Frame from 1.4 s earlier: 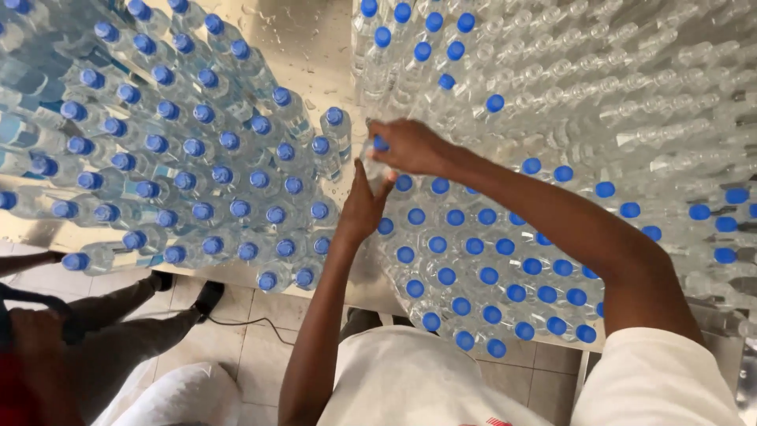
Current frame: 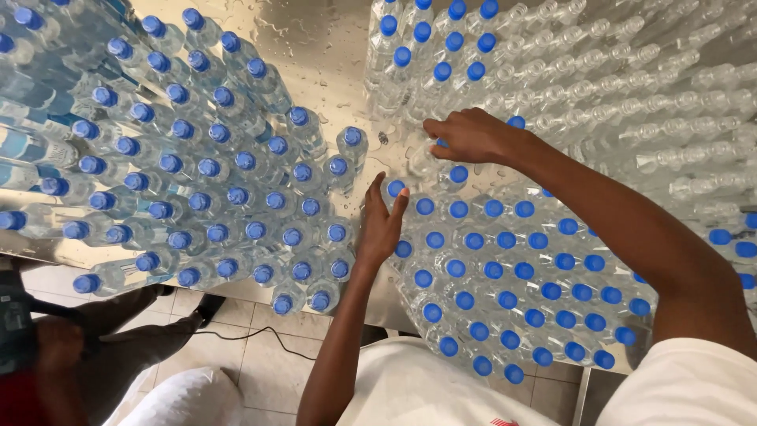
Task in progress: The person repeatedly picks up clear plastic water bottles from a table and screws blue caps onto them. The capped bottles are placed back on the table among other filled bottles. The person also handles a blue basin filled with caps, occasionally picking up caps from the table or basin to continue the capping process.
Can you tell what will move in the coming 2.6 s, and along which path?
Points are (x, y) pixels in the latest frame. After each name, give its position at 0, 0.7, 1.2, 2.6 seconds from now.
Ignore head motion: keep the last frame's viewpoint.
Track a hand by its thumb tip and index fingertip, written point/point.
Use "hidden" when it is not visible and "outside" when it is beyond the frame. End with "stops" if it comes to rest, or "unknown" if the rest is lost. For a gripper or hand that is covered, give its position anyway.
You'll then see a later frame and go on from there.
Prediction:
clear bottle with blue cap: (428, 161) (416, 181) stops
clear bottle with blue cap: (394, 85) (394, 105) (493, 248) (491, 338)
left hand: (404, 187)/(383, 172) (407, 201)/(377, 162) (514, 257)/(512, 237) (517, 380)/(499, 323)
right hand: (436, 150)/(429, 136) (399, 99)/(404, 80) (581, 184)/(562, 159) (538, 283)/(582, 317)

